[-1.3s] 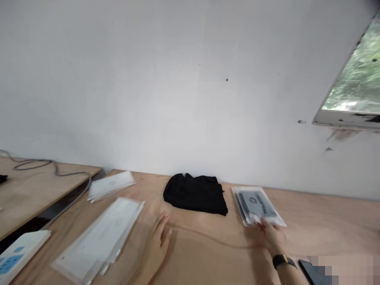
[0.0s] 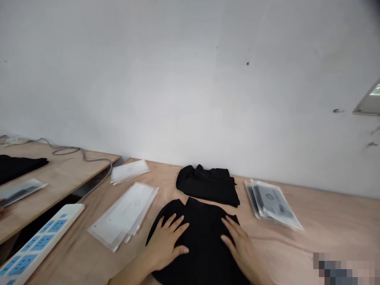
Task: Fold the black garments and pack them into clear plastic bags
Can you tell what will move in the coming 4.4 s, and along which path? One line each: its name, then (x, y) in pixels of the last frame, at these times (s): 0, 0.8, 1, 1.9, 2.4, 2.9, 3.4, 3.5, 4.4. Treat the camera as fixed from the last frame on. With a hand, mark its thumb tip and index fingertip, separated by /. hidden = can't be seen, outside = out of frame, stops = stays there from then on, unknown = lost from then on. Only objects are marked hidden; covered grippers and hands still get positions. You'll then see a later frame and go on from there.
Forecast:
black garment: (199, 241) (202, 239) (202, 240) (206, 232) (204, 246) (205, 219) (208, 210) (207, 217) (211, 235)
left hand: (189, 247)/(191, 223) (184, 204)/(190, 206) (179, 211)/(189, 214) (191, 204)/(193, 201) (186, 271)/(188, 252) (178, 226)/(175, 224) (176, 223)/(174, 228) (181, 221)/(181, 225) (198, 226)/(199, 228)
right hand: (224, 233)/(222, 218) (236, 214)/(232, 217) (239, 220)/(232, 224) (239, 210)/(237, 209) (254, 259)/(244, 250) (233, 189)/(233, 188) (199, 248)/(189, 236) (200, 255)/(189, 250) (227, 261)/(229, 237)

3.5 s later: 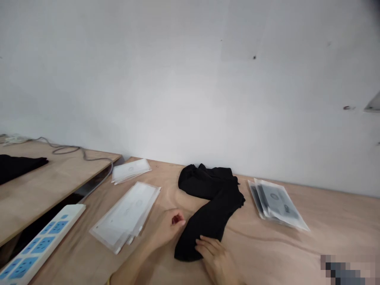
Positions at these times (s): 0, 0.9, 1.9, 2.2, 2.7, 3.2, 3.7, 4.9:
black garment: (211, 219) (215, 237) (214, 244) (211, 243) (211, 239) (210, 238) (218, 241) (208, 252)
clear plastic bag: (125, 215) (125, 215) (125, 215) (125, 215) (125, 215) (125, 215) (125, 215) (175, 234)
left hand: (184, 223)/(184, 227) (202, 228)/(203, 230) (205, 223)/(206, 220) (191, 213)/(193, 221) (196, 211)/(195, 219) (195, 213)/(197, 218) (209, 219)/(207, 216) (186, 233)/(187, 236)
right hand: (205, 258)/(192, 252) (232, 265)/(233, 239) (225, 222)/(224, 215) (224, 224)/(225, 211) (201, 244)/(205, 219) (200, 244)/(205, 218) unknown

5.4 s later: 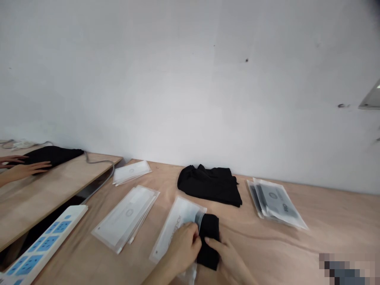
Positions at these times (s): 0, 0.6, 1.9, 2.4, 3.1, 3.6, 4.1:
black garment: (207, 241) (194, 238) (188, 241) (195, 237) (193, 231) (216, 211) (279, 199)
clear plastic bag: (178, 235) (191, 244) (184, 244) (193, 237) (191, 230) (216, 211) (281, 200)
left hand: (195, 239)/(197, 243) (201, 246)/(202, 251) outside (178, 235)/(188, 225) unknown
right hand: (206, 237)/(203, 228) (197, 237)/(197, 236) (198, 263)/(207, 284) (217, 237)/(215, 228) (196, 236)/(193, 216) (235, 212)/(238, 218) (258, 210)/(261, 215)

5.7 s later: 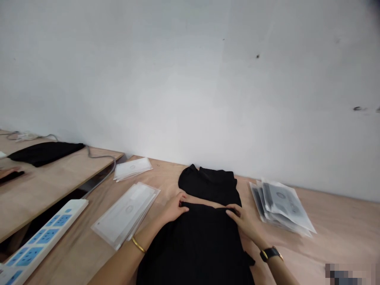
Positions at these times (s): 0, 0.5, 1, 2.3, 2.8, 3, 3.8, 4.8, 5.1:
black garment: (197, 246) (199, 254) (197, 254) (208, 240) (209, 216) (206, 225) (218, 235) stops
left hand: (185, 210)/(187, 201) (175, 222)/(190, 222) (192, 226)/(196, 212) (179, 238)/(179, 225) (175, 235)/(177, 231) (187, 227)/(190, 227) (204, 238)/(204, 221) (206, 215)/(205, 214) (210, 214)/(208, 208)
right hand: (228, 212)/(224, 208) (242, 234)/(229, 234) (231, 229)/(229, 225) (240, 217)/(240, 215) (209, 243)/(201, 223) (203, 266)/(194, 261) (229, 266)/(230, 239) (227, 218)/(224, 217) (225, 216)/(223, 219)

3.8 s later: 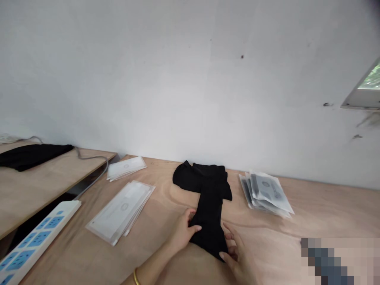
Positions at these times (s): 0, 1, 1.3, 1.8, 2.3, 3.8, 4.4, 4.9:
black garment: (210, 222) (208, 226) (208, 224) (210, 224) (206, 224) (207, 235) (196, 228) (193, 227)
clear plastic bag: (120, 210) (120, 210) (120, 210) (120, 210) (120, 210) (177, 225) (190, 229) (189, 229)
left hand: (198, 227)/(197, 213) (199, 207)/(198, 206) (203, 206)/(201, 201) (206, 202)/(204, 198) (197, 205)/(196, 201) (191, 229)/(196, 230) (201, 248)/(199, 238) (205, 265)/(201, 269)
right hand: (220, 250)/(222, 226) (219, 208)/(216, 207) (217, 206)/(215, 210) (222, 208)/(214, 206) unknown

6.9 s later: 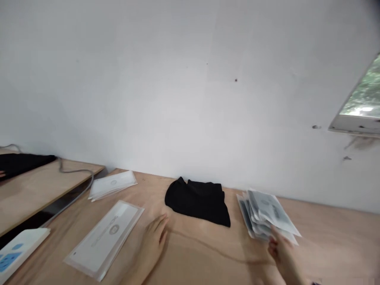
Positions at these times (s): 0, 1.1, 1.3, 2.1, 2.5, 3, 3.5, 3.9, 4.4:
black garment: (198, 201) (184, 246) (185, 240) (186, 254) (184, 252) (189, 263) (187, 276) (192, 245) (195, 250)
left hand: (164, 229)/(171, 218) (178, 218)/(179, 206) (179, 213)/(178, 206) (175, 237)/(180, 229) (179, 223)/(178, 217) (162, 275)/(171, 262) (160, 274)/(166, 240) (164, 270)/(158, 281) outside
right hand: (263, 225)/(267, 231) (215, 218)/(211, 206) (213, 210)/(210, 208) (217, 228)/(207, 223) (214, 223)/(211, 222) (236, 270)/(228, 269) (220, 238)/(223, 240) (216, 195)/(215, 191) outside

